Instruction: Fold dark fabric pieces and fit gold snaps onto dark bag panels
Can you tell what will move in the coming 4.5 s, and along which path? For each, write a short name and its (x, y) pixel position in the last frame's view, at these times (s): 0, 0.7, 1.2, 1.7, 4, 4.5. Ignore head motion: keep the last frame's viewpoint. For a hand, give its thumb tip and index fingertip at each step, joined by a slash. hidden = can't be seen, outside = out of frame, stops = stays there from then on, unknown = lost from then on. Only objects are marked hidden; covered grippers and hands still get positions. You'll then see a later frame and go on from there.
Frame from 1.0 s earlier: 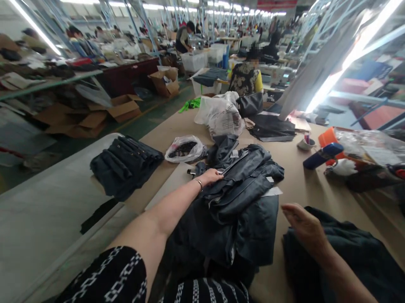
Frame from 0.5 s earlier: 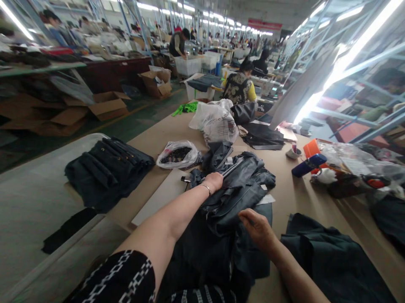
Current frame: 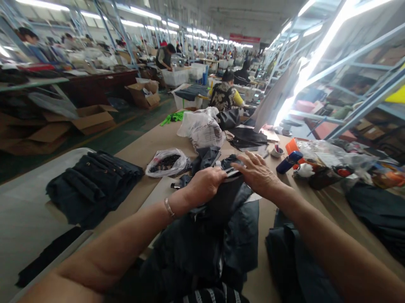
dark fabric piece: (225, 194) (238, 209) (283, 252) (271, 253) (307, 219) (307, 219)
dark fabric piece: hidden hidden hidden hidden (224, 180) (233, 197)
left hand: (222, 179)/(226, 182) (257, 224)/(259, 224) outside (239, 210)/(240, 212) (211, 173)/(212, 175) (231, 204)/(237, 199)
right hand: (242, 174)/(234, 167) (244, 237)/(243, 234) (291, 221)/(281, 219) (275, 266)/(277, 271) (308, 222)/(305, 218) (250, 194)/(252, 198)

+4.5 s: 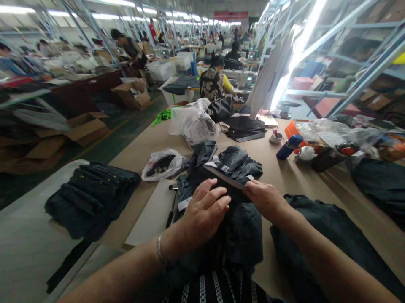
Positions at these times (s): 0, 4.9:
dark fabric piece: (228, 198) (372, 263)
left hand: (224, 207)/(231, 201) (268, 212)/(262, 211)
right hand: (247, 190)/(249, 194) (270, 205)/(261, 205)

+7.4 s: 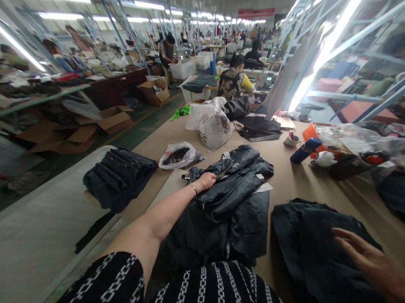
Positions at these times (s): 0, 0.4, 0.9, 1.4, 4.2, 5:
dark fabric piece: (225, 175) (226, 175) (222, 181) (234, 187) (334, 247) (334, 247)
dark fabric piece: hidden hidden hidden hidden (201, 177) (235, 184)
left hand: (216, 182)/(216, 184) (214, 179)/(216, 177) (205, 179)/(207, 182) (232, 189)/(230, 179) (196, 170)/(195, 173) (238, 188)/(235, 188)

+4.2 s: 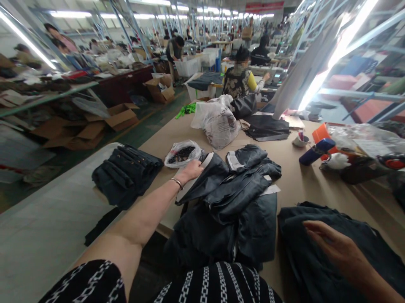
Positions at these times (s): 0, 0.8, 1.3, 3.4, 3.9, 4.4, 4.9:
dark fabric piece: (208, 177) (246, 187) (253, 202) (269, 209) (322, 246) (345, 262) (345, 262)
dark fabric piece: (246, 158) (246, 158) (246, 158) (246, 158) (246, 158) (247, 155) (284, 157)
left hand: (203, 170)/(201, 172) (250, 192)/(246, 192) (256, 208)/(260, 204) unknown
right hand: (310, 235)/(306, 228) (272, 186)/(273, 191) (259, 214)/(259, 207) (331, 197)/(315, 200) unknown

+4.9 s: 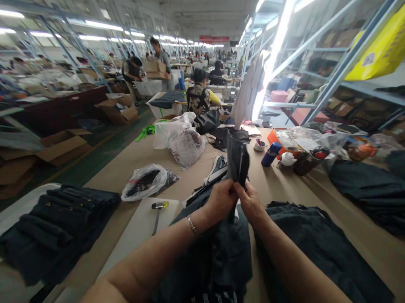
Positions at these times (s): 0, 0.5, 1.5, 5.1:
dark fabric piece: (237, 173) (246, 220) (250, 221) (323, 271)
left hand: (238, 191)/(235, 194) (248, 222)/(248, 210) (219, 202)/(225, 209) (197, 219)/(203, 223)

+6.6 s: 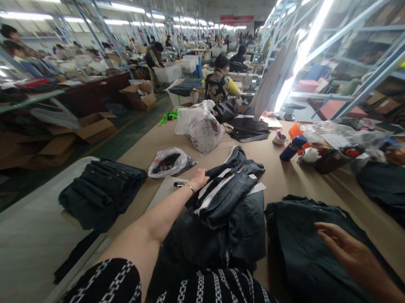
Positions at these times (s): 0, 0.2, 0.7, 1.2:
dark fabric piece: (227, 195) (228, 195) (224, 198) (234, 206)
left hand: (210, 177)/(209, 174) (221, 183)/(219, 182) (219, 188)/(219, 190) (230, 188)/(230, 187)
right hand: (322, 236)/(317, 228) (253, 221)/(249, 218) (236, 187)/(232, 179) (244, 189)/(241, 191)

